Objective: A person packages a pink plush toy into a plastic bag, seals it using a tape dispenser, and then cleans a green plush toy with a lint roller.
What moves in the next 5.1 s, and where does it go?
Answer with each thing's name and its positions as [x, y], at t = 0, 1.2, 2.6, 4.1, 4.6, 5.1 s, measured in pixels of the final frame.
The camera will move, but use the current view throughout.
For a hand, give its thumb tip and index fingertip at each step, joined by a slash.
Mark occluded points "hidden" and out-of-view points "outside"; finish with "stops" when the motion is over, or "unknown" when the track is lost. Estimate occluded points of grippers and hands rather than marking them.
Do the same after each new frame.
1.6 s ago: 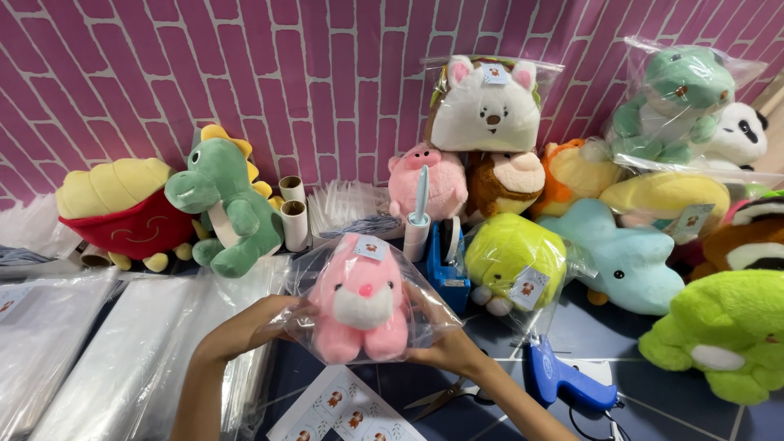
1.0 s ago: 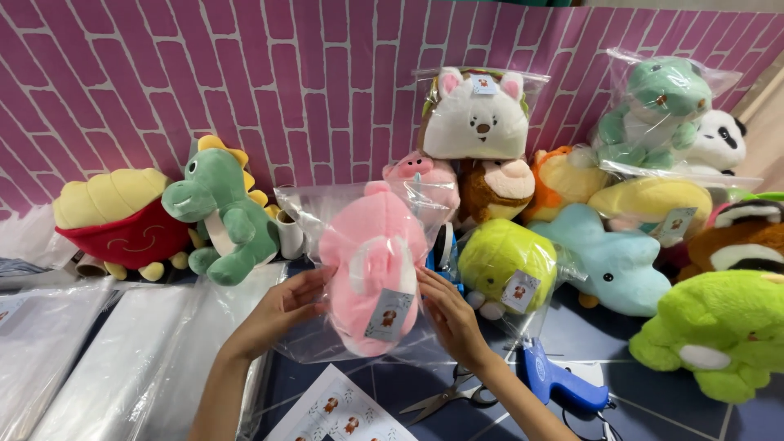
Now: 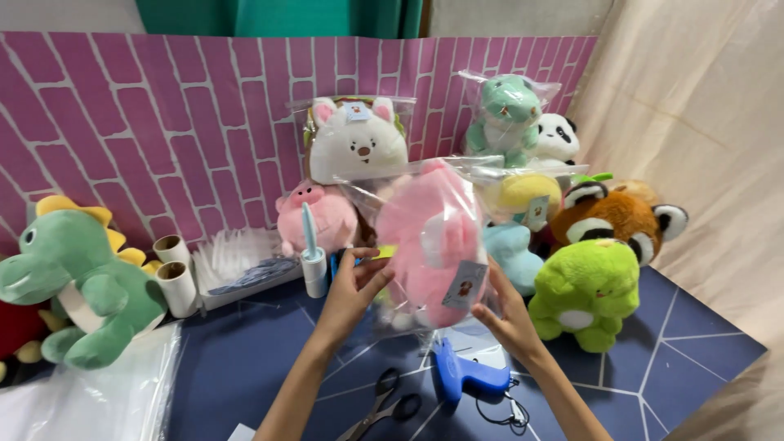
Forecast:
pink bunny plush in clear plastic bag: [429, 251] [493, 268] [503, 251] [457, 283] stops
fluffy lime green plush with white belly: [586, 292] [586, 292] [606, 294] [291, 328] [255, 325] [242, 324]
black-handled scissors: [375, 414] [375, 414] [375, 414] [375, 414] [375, 414] [381, 391]
left hand: [390, 272]/[378, 257] [453, 313]/[468, 276] [561, 288]/[567, 253] [287, 391]/[222, 338] [231, 375]/[204, 356] [221, 375]/[195, 359]
right hand: [473, 305]/[470, 252] [509, 321]/[523, 280] [618, 325]/[643, 316] [321, 346]/[325, 332] [314, 366]/[315, 340] [375, 400]/[372, 354]

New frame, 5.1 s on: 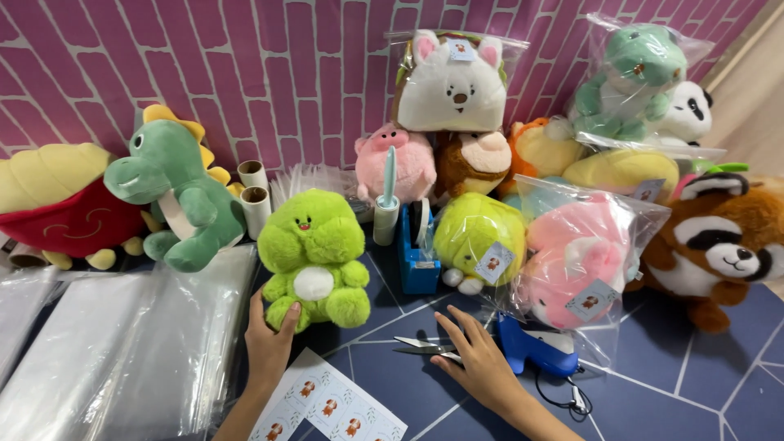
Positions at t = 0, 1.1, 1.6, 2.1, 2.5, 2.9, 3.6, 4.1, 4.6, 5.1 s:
fluffy lime green plush with white belly: [314, 260] [318, 260] [321, 262] [318, 261] [323, 265] [335, 287] [343, 296] [350, 295] [345, 301] [345, 301]
black-handled scissors: [436, 349] [445, 319] [456, 330] stops
lint roller with light blue handle: [387, 205] [387, 205] [387, 205] [389, 213] [391, 198] [400, 254] [386, 289] [357, 325] [369, 318] [384, 303]
left hand: [296, 305]/[271, 284] [302, 307]/[274, 284] [309, 310]/[275, 285] [307, 310]/[276, 284] [303, 311]/[274, 286] [303, 307]/[281, 286] [315, 327]/[293, 302] [308, 340]/[291, 305] [305, 354]/[287, 324] [312, 354]/[294, 320]
right hand: [434, 358]/[438, 315] [437, 333]/[441, 323] [420, 229]/[403, 207] [411, 198]/[409, 196] [418, 214]/[430, 214] [419, 295]/[419, 291] [407, 330]/[416, 322] [388, 359]/[401, 354] [399, 345]/[410, 338] [411, 335]/[416, 323]

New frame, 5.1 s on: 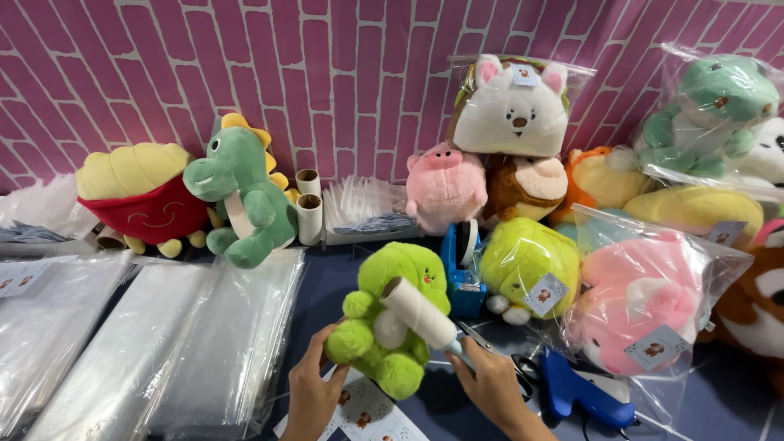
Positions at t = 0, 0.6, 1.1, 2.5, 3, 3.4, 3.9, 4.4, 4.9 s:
lint roller with light blue handle: [426, 321] [426, 322] [401, 339] [419, 322] [425, 321] [411, 348] [416, 331] [437, 316] [415, 345]
left hand: [352, 363]/[338, 328] [350, 356]/[335, 322] [333, 352]/[318, 320] [348, 356]/[326, 330] [348, 356]/[323, 331] [347, 363]/[328, 332] [351, 363]/[327, 332] [347, 367]/[333, 332] [354, 366]/[345, 338]
right hand: [451, 358]/[457, 346] [450, 364]/[454, 347] [430, 381]/[437, 375] [441, 364]/[444, 373] [446, 361]/[449, 361] [443, 378]/[447, 376] [445, 369]/[446, 364] [454, 359]/[456, 353] [438, 381]/[446, 369]

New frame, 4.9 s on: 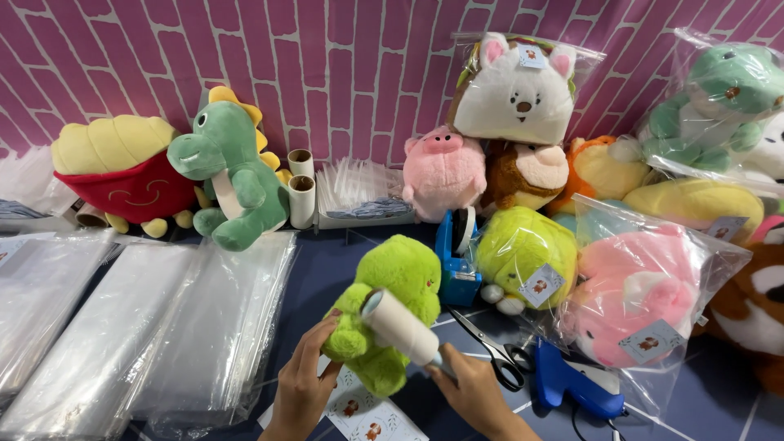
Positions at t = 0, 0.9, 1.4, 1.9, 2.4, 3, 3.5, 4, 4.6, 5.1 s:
fluffy lime green plush with white belly: [383, 309] [385, 314] [375, 312] [373, 310] [356, 300] [350, 293] stops
lint roller with light blue handle: [408, 333] [417, 318] [443, 298] [427, 311] [416, 310] [424, 301] [424, 302] [415, 308] [425, 303] [412, 313]
left hand: [345, 353]/[336, 326] [340, 359]/[337, 327] [334, 353]/[328, 319] [328, 338]/[313, 314] [314, 335]/[299, 307] [311, 330]/[290, 305] [314, 334]/[300, 307] [313, 334]/[296, 304] stops
right hand: [429, 370]/[438, 358] [434, 357]/[443, 342] [447, 342]/[451, 325] [439, 352]/[448, 337] [434, 352]/[444, 343] [438, 347]/[445, 336] [437, 346]/[446, 337] [434, 350]/[445, 345] [439, 346]/[448, 336] [432, 352]/[443, 346]

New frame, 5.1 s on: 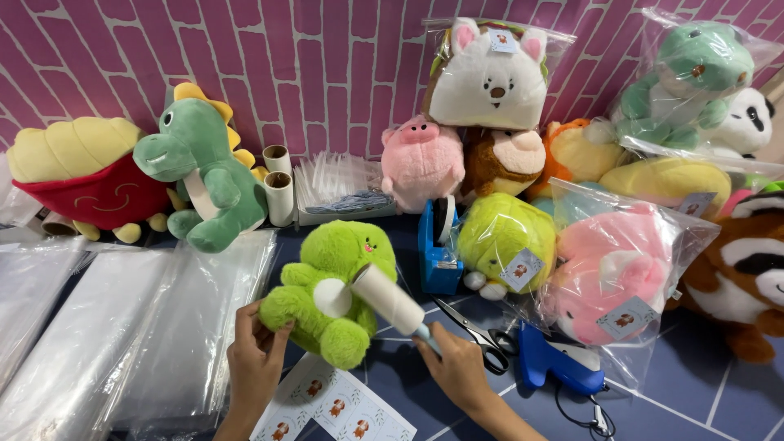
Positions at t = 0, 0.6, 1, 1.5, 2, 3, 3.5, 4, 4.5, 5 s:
fluffy lime green plush with white belly: [332, 290] [335, 290] [336, 292] [339, 293] [344, 293] [335, 306] [333, 305] [336, 304] [339, 301] [343, 301]
lint roller with light blue handle: [396, 305] [395, 304] [412, 291] [409, 294] [387, 315] [385, 326] [400, 306] [425, 282] [394, 311] [404, 302]
left hand: [291, 328]/[271, 305] [295, 329]/[274, 305] [297, 330]/[278, 305] [301, 333]/[281, 306] [302, 335]/[284, 307] [277, 333]/[276, 297] [279, 336]/[278, 299] [285, 338]/[279, 301] [290, 340]/[281, 304] [300, 343]/[287, 307]
right hand: [417, 342]/[428, 335] [419, 340]/[428, 332] [425, 335]/[434, 328] [424, 335]/[431, 330] [410, 348]/[424, 344] [408, 355]/[420, 347] [420, 343]/[428, 332] [431, 325]/[434, 331] [413, 346]/[425, 341] [420, 340]/[429, 329]

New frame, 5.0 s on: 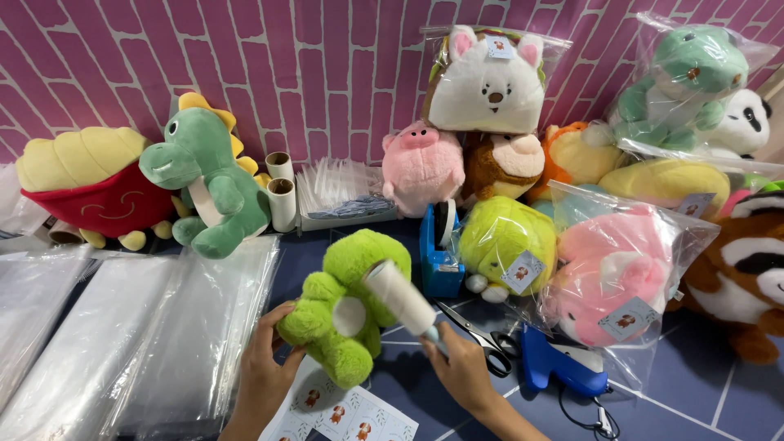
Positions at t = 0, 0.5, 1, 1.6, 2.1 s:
lint roller with light blue handle: [407, 305] [419, 295] [388, 331] [414, 307] [412, 307]
left hand: [305, 347]/[292, 311] [312, 354]/[302, 315] [319, 356]/[312, 322] stops
right hand: [424, 343]/[433, 332] [428, 339]/[436, 331] [410, 359]/[424, 353] [426, 344]/[436, 333] [426, 344]/[433, 328]

